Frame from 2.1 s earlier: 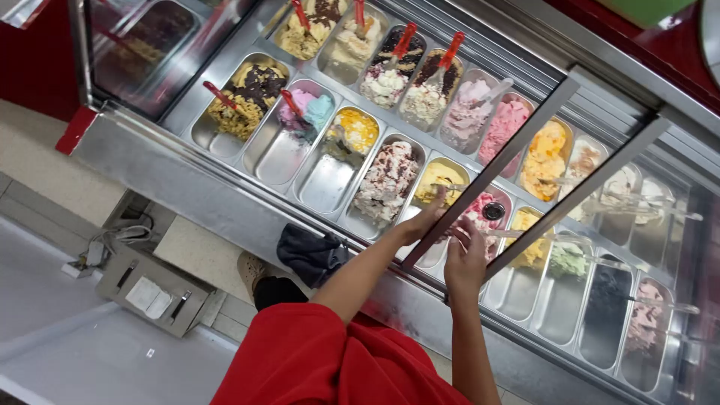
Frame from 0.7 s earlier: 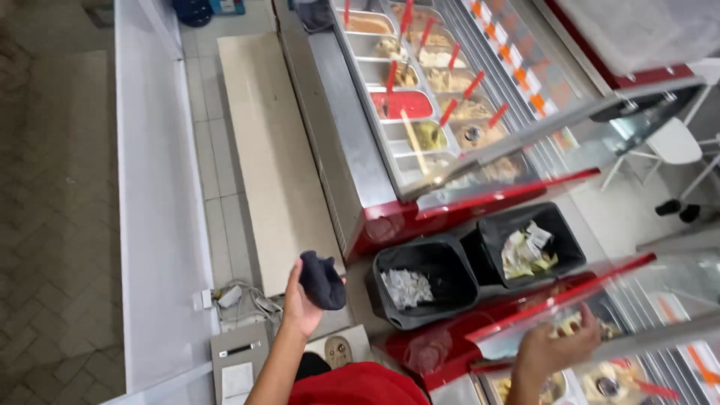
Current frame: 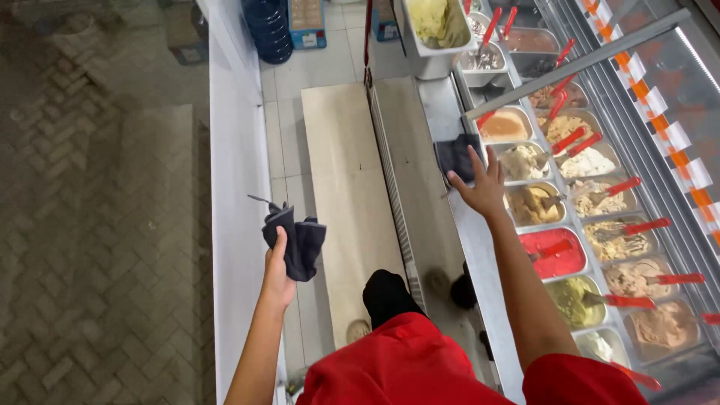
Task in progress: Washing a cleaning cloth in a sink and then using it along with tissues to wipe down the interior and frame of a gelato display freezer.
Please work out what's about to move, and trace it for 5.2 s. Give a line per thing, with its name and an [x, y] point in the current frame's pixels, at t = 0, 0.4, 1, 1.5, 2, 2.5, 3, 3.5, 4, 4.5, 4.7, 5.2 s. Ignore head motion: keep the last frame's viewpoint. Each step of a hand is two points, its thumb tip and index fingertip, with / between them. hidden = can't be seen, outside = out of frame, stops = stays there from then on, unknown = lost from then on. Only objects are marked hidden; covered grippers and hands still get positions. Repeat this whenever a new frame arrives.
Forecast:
dark grey cloth: [296, 242] [287, 77] outside outside outside outside outside outside outside outside outside outside
dark grey cloth: [457, 158] [395, 80] outside outside outside outside outside outside outside outside outside outside
left hand: [279, 224]/[295, 237] [276, 56]/[281, 61] outside outside outside outside outside outside outside outside outside outside
right hand: [449, 175]/[470, 147] [407, 126]/[394, 111] outside outside outside outside outside [657, 15]/[651, 25] outside outside outside outside

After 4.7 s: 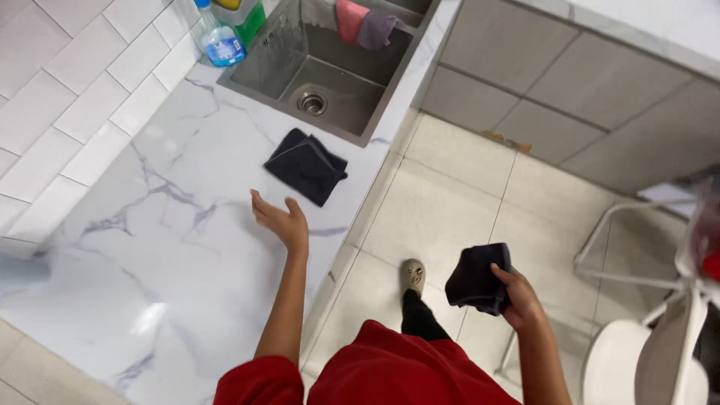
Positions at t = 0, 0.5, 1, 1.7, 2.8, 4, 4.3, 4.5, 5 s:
dark grey cloth: [478, 278] [381, 61] outside [294, 33] [316, 44] [320, 34] [313, 38] [309, 23] [306, 26]
left hand: [290, 200]/[255, 190] [363, 53]/[353, 54] outside [271, 29]/[266, 44] [294, 5]/[289, 6] [303, 61]/[304, 57] [299, 58]/[304, 71] [290, 39]/[296, 44] [292, 49]/[296, 55]
right hand: [493, 266]/[491, 262] [388, 28]/[386, 18] outside [309, 26]/[302, 20] outside/[301, 16] [302, 15]/[313, 16] [298, 11]/[301, 22] outside/[293, 4] [304, 22]/[302, 16]

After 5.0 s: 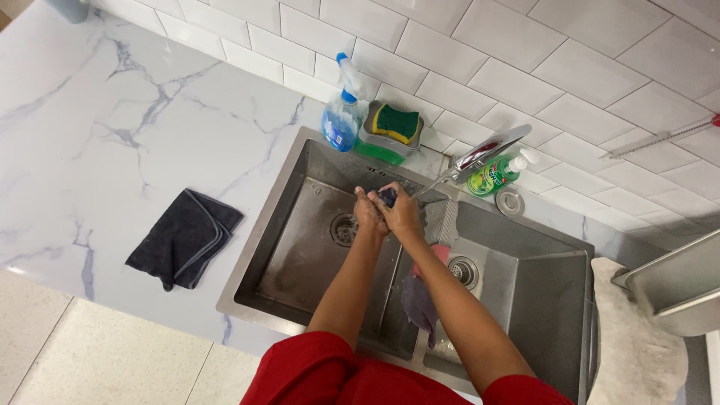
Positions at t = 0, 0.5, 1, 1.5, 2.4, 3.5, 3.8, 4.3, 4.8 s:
dark grey cloth: [386, 199] [367, 204] [389, 211] [370, 214] [379, 220] [386, 227] [369, 224] [370, 208] [376, 219]
left hand: [361, 188]/[368, 193] [345, 185]/[340, 191] [360, 189]/[366, 199] [340, 216]/[335, 213] [339, 199]/[361, 215] [368, 207]/[378, 212] [350, 227]/[345, 225] [364, 188]/[370, 176] [353, 193]/[374, 198]
right hand: [369, 196]/[382, 192] [376, 184]/[372, 175] [371, 203]/[382, 198] [382, 192]/[370, 187] [379, 189]/[384, 206] [379, 194]/[393, 210] [372, 197]/[397, 192] [357, 224]/[359, 199] [376, 187]/[389, 208]

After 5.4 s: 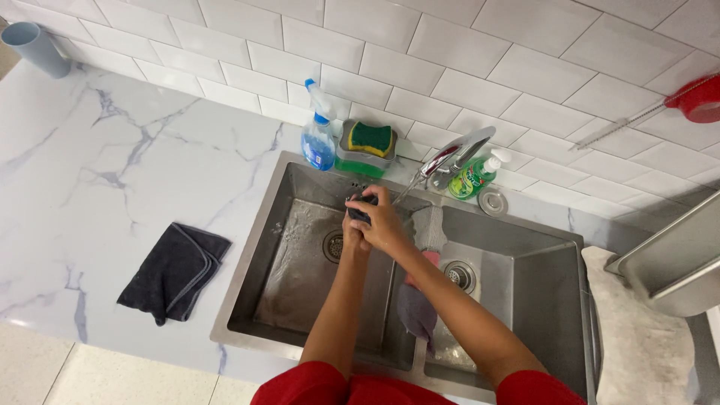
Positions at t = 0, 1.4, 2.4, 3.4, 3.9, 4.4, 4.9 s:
dark grey cloth: [361, 207] [355, 234] [364, 230] [384, 245] [366, 233] [351, 269] [350, 238]
chrome faucet lever: [424, 177] [424, 177] [424, 177] [424, 177] [435, 180] [433, 159] [433, 159]
left hand: [350, 204]/[363, 206] [341, 215]/[327, 206] [367, 214]/[362, 218] [382, 218]/[391, 245] [372, 220]/[378, 223] [340, 257]/[341, 244] [371, 254]/[362, 264]
right hand: [350, 221]/[346, 204] [368, 205]/[377, 201] [369, 203]/[361, 204] [398, 201]/[405, 200] [440, 181]/[428, 167] [361, 246]/[348, 234] [330, 215]/[333, 223]

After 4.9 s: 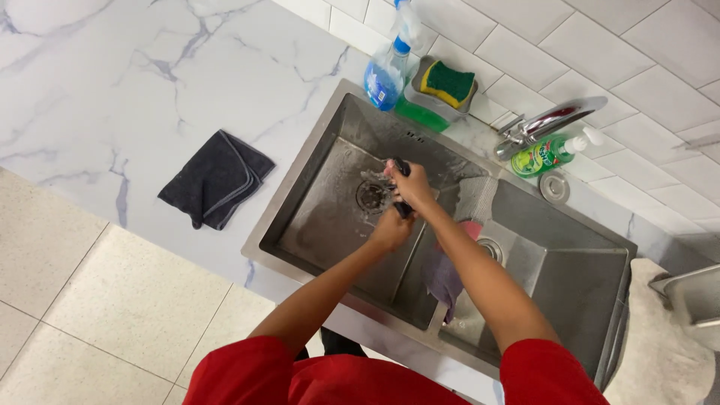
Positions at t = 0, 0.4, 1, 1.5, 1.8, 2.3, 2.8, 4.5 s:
dark grey cloth: [402, 191] [396, 215] [405, 224] [440, 203] [428, 211] [398, 220] [387, 229] [294, 181]
left hand: [420, 212]/[408, 220] [399, 247]/[384, 221] [399, 207]/[418, 208] [445, 210]/[443, 221] [432, 234]/[416, 229] [388, 221]/[389, 215] [389, 258]/[373, 250] [271, 200]/[265, 170]
right hand: [388, 162]/[387, 171] [398, 196]/[395, 212] [379, 253]/[385, 228] [469, 143]/[423, 151] [422, 169]/[419, 200] [406, 189]/[411, 201] [374, 235]/[381, 187] [370, 234]/[375, 205]

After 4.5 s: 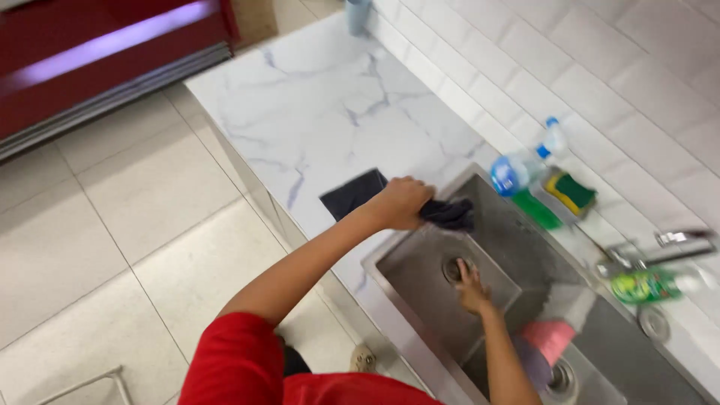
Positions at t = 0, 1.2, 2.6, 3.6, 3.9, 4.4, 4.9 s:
dark grey cloth: [447, 213] outside outside outside outside outside outside
left hand: [424, 220]/[427, 198] outside outside outside outside outside outside
right hand: [458, 290]/[469, 267] outside outside outside outside outside outside

